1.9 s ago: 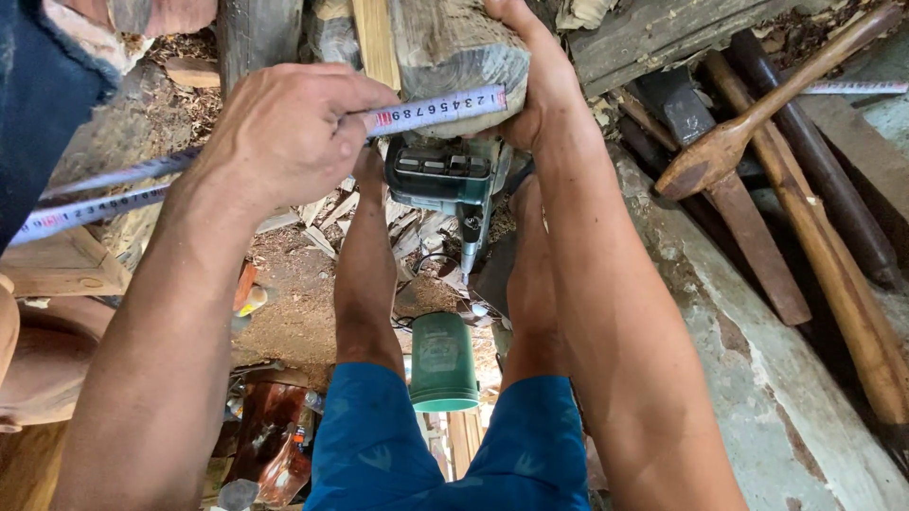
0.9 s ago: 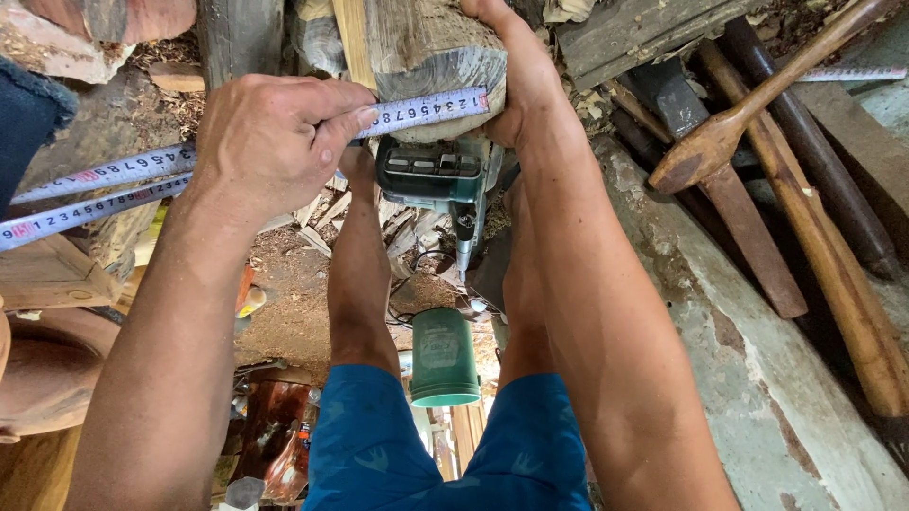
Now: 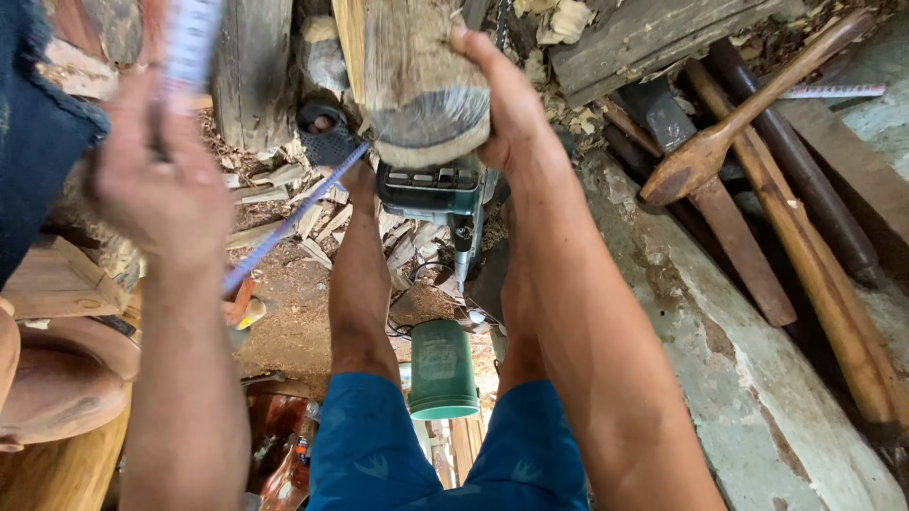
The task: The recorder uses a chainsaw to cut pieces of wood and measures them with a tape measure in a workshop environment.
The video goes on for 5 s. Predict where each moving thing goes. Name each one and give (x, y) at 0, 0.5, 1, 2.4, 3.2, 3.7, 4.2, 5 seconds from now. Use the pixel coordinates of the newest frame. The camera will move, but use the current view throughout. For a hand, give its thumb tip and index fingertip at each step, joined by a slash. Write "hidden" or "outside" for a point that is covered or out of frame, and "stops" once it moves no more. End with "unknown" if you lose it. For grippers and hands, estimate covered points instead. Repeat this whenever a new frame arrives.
white tape measure: (187, 57) outside stops
gray split wood log: (423, 78) (409, 155) outside (416, 13) stops
teal electric chainsaw: (438, 190) (438, 190) (438, 190) (432, 236) (421, 222) (417, 216) stops
left hand: (179, 103)/(157, 83) (403, 207)/(384, 121) (403, 23)/outside (463, 273)/(424, 259) (458, 243)/(408, 225) (457, 234)/(409, 236) (457, 228)/(413, 251) (456, 226)/(407, 244)
right hand: (459, 33)/(437, 56) (452, 134)/(436, 137) (394, 118)/(461, 58) (423, 315)/(438, 298) (428, 296)/(446, 268) (427, 293)/(441, 271) (435, 297)/(448, 272) (438, 303)/(445, 282)

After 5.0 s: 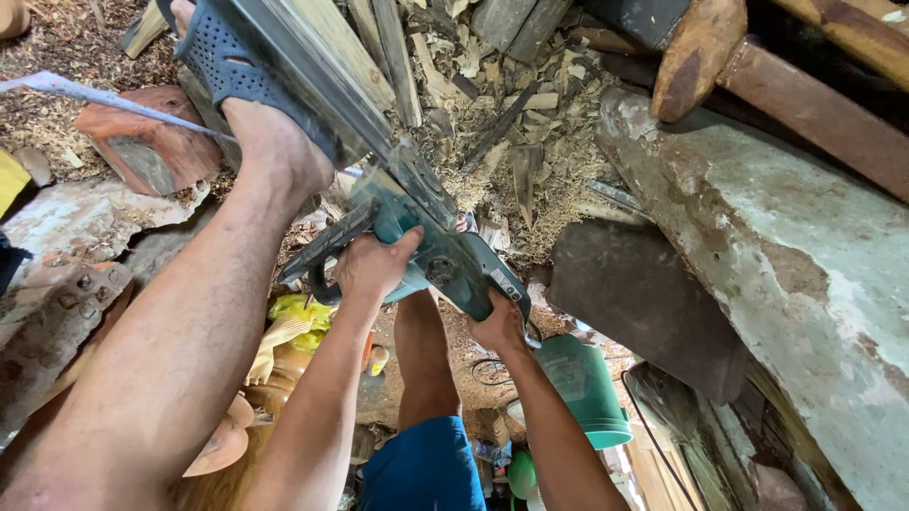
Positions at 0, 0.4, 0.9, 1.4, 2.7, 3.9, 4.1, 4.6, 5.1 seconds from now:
teal electric chainsaw: (419, 231) (416, 234) (415, 237) (414, 234) (421, 223) (422, 223) (424, 224) (422, 222) (420, 212)
left hand: (419, 232)/(389, 264) (415, 229)/(376, 246) (411, 226)/(367, 239) (408, 224)/(372, 242) (424, 219)/(413, 245) (421, 216)/(409, 250) (421, 214)/(407, 250) (422, 215)/(412, 247) (417, 232)/(419, 225)
right hand: (474, 316)/(482, 293) (471, 319)/(479, 296) (470, 323)/(479, 298) (471, 328)/(481, 298) (472, 308)/(479, 281) (476, 317)/(481, 296) (476, 317)/(481, 297) (476, 316)/(482, 295) (473, 300)/(476, 272)

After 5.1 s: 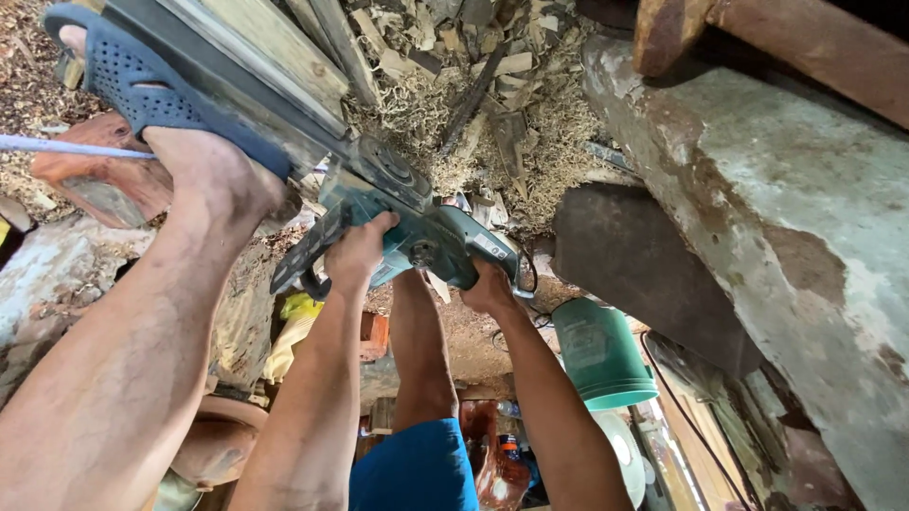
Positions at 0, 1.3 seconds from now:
left hand: (391, 235)/(394, 225) (392, 220)/(390, 246)

